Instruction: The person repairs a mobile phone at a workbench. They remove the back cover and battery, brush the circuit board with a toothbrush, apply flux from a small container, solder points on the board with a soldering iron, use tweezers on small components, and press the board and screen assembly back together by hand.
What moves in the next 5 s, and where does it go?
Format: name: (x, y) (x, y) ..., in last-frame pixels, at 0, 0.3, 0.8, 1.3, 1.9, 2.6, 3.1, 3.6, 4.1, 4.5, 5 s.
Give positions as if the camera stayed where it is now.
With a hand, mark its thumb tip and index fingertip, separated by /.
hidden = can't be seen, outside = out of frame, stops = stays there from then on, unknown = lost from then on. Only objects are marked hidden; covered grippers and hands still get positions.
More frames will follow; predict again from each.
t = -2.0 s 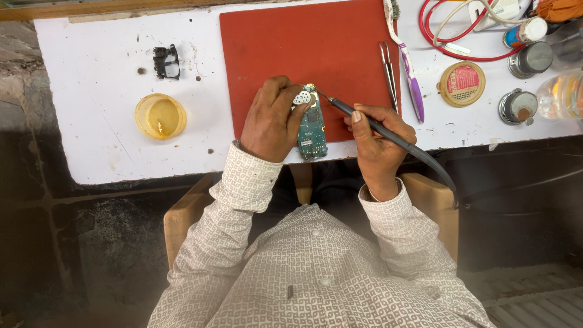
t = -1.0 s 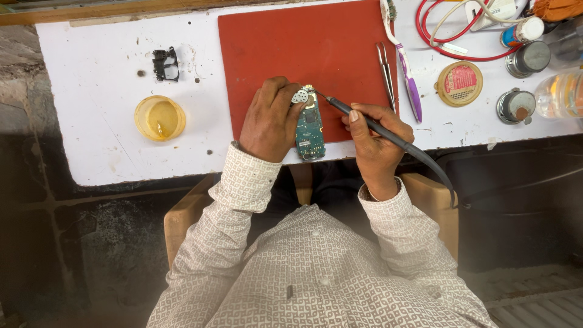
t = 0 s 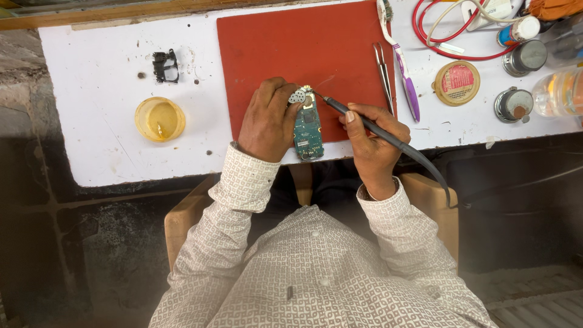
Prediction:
small oval phone speaker: (297, 96) (296, 96) (296, 96) (296, 96) (296, 97) (297, 95) (295, 95) (294, 94) (295, 95) (233, 89) (107, 89)
black soldering iron: (365, 121) (364, 122) (365, 121) (364, 122) (364, 122) (365, 123) (366, 122) (378, 123) (381, 123) (383, 123) (421, 149)
left hand: (299, 105)/(293, 86) (299, 105)/(292, 86) (298, 105)/(293, 86) (298, 105)/(292, 86) (299, 105)/(292, 86) (299, 104)/(294, 86) (298, 104)/(291, 85) (296, 102)/(290, 83) (298, 102)/(291, 85) (230, 95)/(221, 80) (111, 87)/(98, 73)
right hand: (349, 112)/(352, 105) (348, 112)/(351, 105) (350, 112)/(353, 105) (347, 112)/(350, 105) (347, 113)/(350, 106) (348, 113)/(351, 107) (351, 112)/(354, 105) (366, 113)/(367, 105) (368, 111)/(369, 104) (372, 113)/(372, 105) (421, 142)/(424, 135)

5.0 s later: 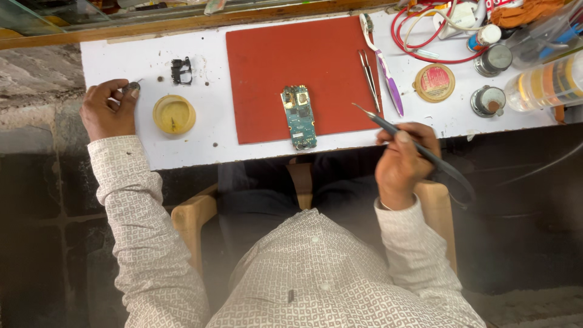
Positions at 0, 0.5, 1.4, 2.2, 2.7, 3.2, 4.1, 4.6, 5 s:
black soldering iron: (404, 138) outside outside hidden hidden hidden hidden hidden hidden
purple and white toothbrush: (383, 66) (383, 66) (383, 66) (383, 66) (383, 66) (384, 59) (331, 113) (334, 108) (324, 107)
left hand: (134, 90)/(125, 78) (115, 86)/(102, 74) (260, 118)/(259, 118) (283, 121)/(265, 93) (317, 127)/(282, 86) (322, 143)/(298, 101) (317, 142)/(302, 109) stops
right hand: (404, 132)/(406, 126) outside outside unknown

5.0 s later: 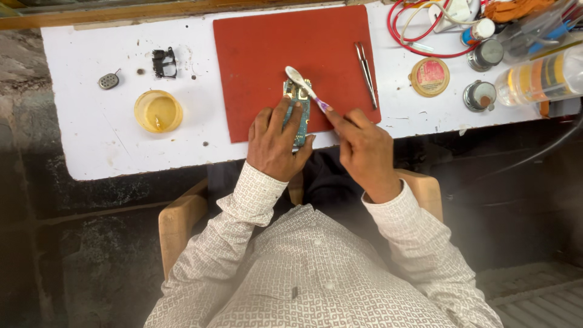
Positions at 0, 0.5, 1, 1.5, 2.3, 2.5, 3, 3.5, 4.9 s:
green phone circuit board with screen: (299, 112) (299, 112) (299, 114) (299, 115) (299, 108) (296, 105) (295, 94) (293, 90) (308, 96)
purple and white toothbrush: (322, 103) (316, 115) (319, 134) (313, 121) (418, 52) (416, 53) (409, 62) (400, 63) (400, 63)
left hand: (310, 137)/(297, 106) (309, 136)/(298, 105) (308, 134)/(297, 105) (309, 137)/(298, 105) (302, 133)/(280, 104) (295, 131)/(279, 100) (288, 119)/(277, 82) (286, 111)/(271, 75) (303, 90)/(299, 85)
right hand: (347, 134)/(330, 110) (336, 147)/(325, 125) (329, 163)/(322, 135) (323, 156)/(318, 130) (412, 85)/(421, 65) (407, 87)/(417, 67) (405, 92)/(412, 78) (408, 115)/(423, 98) unknown

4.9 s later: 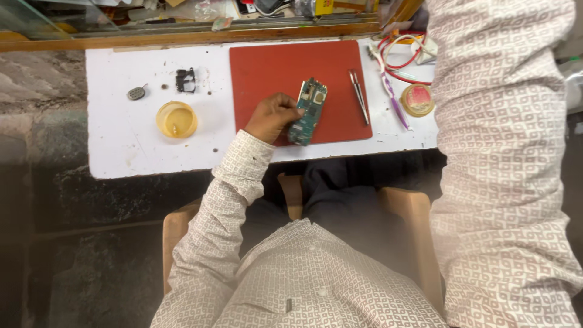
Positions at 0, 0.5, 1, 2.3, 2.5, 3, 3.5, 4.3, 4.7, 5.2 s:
green phone circuit board with screen: (308, 112) (291, 96) (294, 103) (299, 109) (296, 109) (295, 109) (297, 110) (298, 105) stops
black phone battery: hidden hidden (334, 136) (324, 126) (324, 119) (329, 115) (323, 119) (304, 105) (301, 110) (299, 117)
left hand: (304, 107)/(300, 104) (279, 94)/(300, 84) (277, 91)/(304, 92) (283, 97)/(308, 99) (279, 97)/(305, 96) (277, 96)/(305, 95) (283, 99)/(306, 98) (284, 92)/(306, 92) stops

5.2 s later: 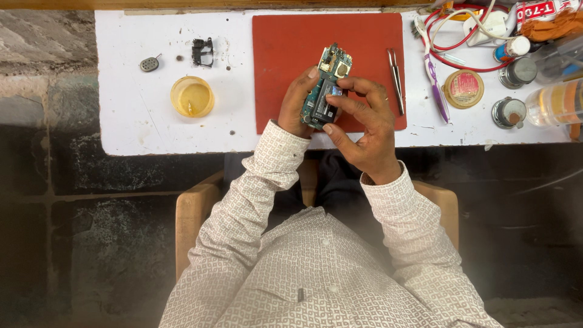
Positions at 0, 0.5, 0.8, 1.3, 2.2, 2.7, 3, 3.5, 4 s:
green phone circuit board with screen: (325, 87) (326, 88) (324, 90) (325, 89) (326, 86) (369, 71) (368, 76) (344, 86) (316, 65)
metal tweezers: (396, 81) (396, 81) (396, 81) (396, 81) (396, 81) (396, 81) (396, 81) (396, 81) (411, 78)
left hand: (312, 69)/(336, 75) (310, 72)/(336, 76) (307, 75)/(335, 72) (307, 75)/(334, 71) (313, 68)/(335, 77) (331, 76)/(349, 98) (360, 103)/(353, 116) (352, 100)/(357, 104) (326, 94)/(323, 86)
right hand: (324, 127)/(330, 100) (323, 131)/(329, 104) (321, 134)/(328, 107) (322, 132)/(328, 105) (317, 122)/(332, 111) (407, 83)/(385, 70) (410, 89)/(384, 68) (380, 105)/(371, 97) (390, 86)/(400, 80)

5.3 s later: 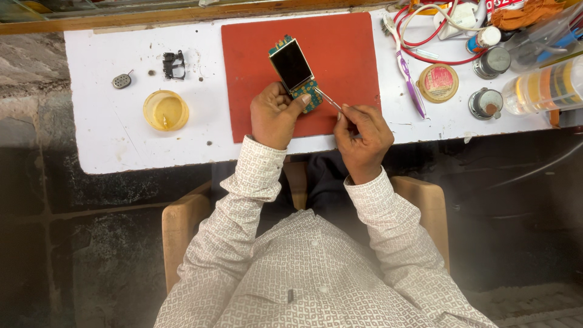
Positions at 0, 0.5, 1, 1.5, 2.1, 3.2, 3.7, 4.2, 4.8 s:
metal tweezers: (338, 107) (338, 106) (338, 106) (338, 107) (338, 107) (341, 106) (469, 63) (462, 67) (462, 67)
left hand: (306, 97)/(301, 91) (305, 97)/(301, 90) (306, 97)/(301, 91) (306, 97)/(302, 90) (305, 97)/(301, 90) (305, 96)/(301, 88) (306, 95)/(300, 87) (307, 106)/(306, 95) (301, 84)/(295, 66)
right hand: (343, 111)/(345, 105) (342, 110)/(344, 105) (342, 111)/(344, 105) (342, 111)/(344, 105) (342, 112)/(345, 106) (349, 111)/(352, 105) (469, 69)/(474, 61) (315, 106)/(317, 86) (303, 109)/(310, 88)

